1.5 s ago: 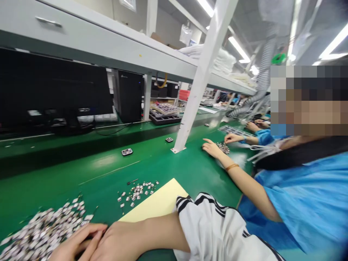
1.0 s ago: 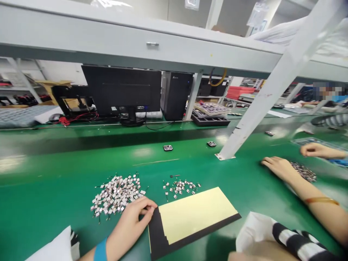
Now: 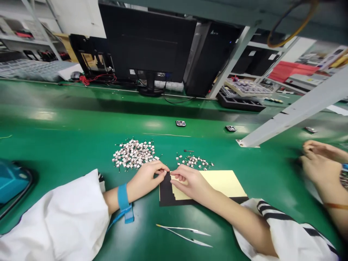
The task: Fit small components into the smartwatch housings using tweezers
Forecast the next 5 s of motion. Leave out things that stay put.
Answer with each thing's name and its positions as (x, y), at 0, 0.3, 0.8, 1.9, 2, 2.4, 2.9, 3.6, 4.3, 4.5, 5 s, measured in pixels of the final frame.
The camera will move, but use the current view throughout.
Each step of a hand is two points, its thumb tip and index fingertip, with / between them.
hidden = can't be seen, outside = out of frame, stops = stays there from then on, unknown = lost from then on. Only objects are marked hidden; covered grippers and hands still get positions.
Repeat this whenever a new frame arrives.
small silver component: (165, 171) (166, 172) (166, 173) (167, 173) (166, 173) (168, 172) (167, 174) (169, 176) (169, 175) (170, 176) hidden
left hand: (164, 172)/(169, 173) (164, 173)/(171, 174) (164, 173)/(171, 174) (163, 174)/(172, 174) (163, 175)/(173, 174) (166, 173)/(173, 171) (167, 175)/(172, 168) (166, 179)/(174, 172) (167, 177)/(171, 166) (168, 179)/(173, 171) unknown
right hand: (170, 179)/(169, 176) (173, 183)/(171, 180) (172, 183)/(170, 180) (172, 180)/(170, 180) (172, 178)/(171, 179) (172, 173)/(172, 175) (170, 175)/(170, 174) (168, 180)/(173, 181) (172, 177)/(176, 175) (170, 179)/(174, 175) (175, 171)/(179, 164)

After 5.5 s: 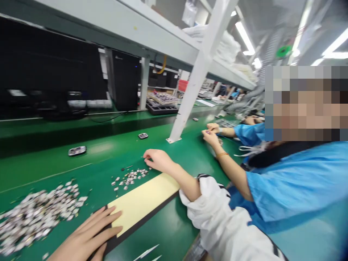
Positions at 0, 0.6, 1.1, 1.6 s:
yellow and black adhesive pad sheet: (142, 205) (148, 213) (147, 209) (146, 206)
left hand: (103, 242)/(121, 230) (101, 244)/(121, 234) (104, 250)/(124, 234) (101, 248)/(124, 230)
right hand: (147, 161)/(145, 160) (146, 167)/(144, 168) stops

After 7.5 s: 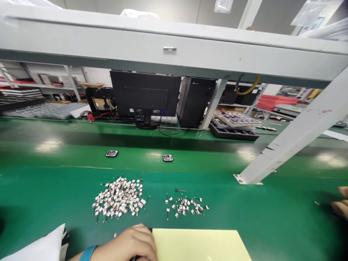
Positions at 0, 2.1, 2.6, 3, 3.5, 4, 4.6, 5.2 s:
black smartwatch housing: (111, 154) (111, 154) (111, 154) (88, 152) (153, 239) (161, 251) stops
metal tweezers with white tips: hidden hidden hidden hidden (198, 217) (199, 252) outside outside
left hand: (156, 260)/outside (151, 260)/outside (99, 151)/(105, 142) (103, 152)/(103, 147) (155, 248)/(159, 210) outside/(165, 232) outside/(157, 252) outside/(159, 260)

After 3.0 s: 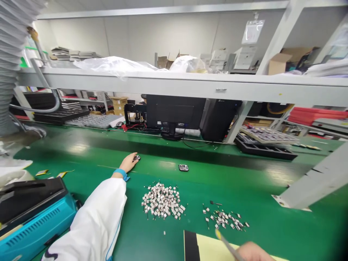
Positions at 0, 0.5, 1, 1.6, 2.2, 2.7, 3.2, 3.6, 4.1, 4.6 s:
black smartwatch housing: (136, 157) (208, 239) (211, 255) (211, 253) (212, 254) (213, 252) (212, 253) (213, 256) (212, 256) (212, 259)
metal tweezers with white tips: hidden (254, 225) (258, 258) outside outside outside (257, 258) outside outside outside
left hand: (140, 158)/(139, 154) (209, 248)/(207, 214) outside/(215, 236) outside/(211, 253) outside/(214, 260) outside outside outside outside/(213, 260) outside/(214, 258)

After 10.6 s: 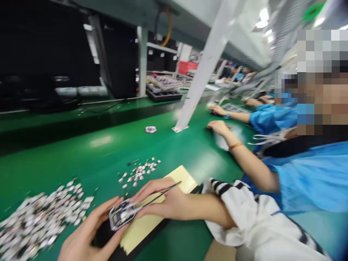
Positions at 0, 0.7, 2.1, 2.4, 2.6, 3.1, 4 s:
metal tweezers with white tips: (152, 198) (167, 218) hidden (149, 192) (154, 194) (158, 198) (163, 200)
left hand: (126, 223)/(120, 199) (129, 224)/(129, 210) (58, 249)/(57, 222) (131, 231)/(118, 234) (127, 230)/(112, 236) (129, 232)/(113, 237) (130, 240)/(121, 232)
right hand: (138, 222)/(136, 203) (144, 225)/(131, 230) unknown

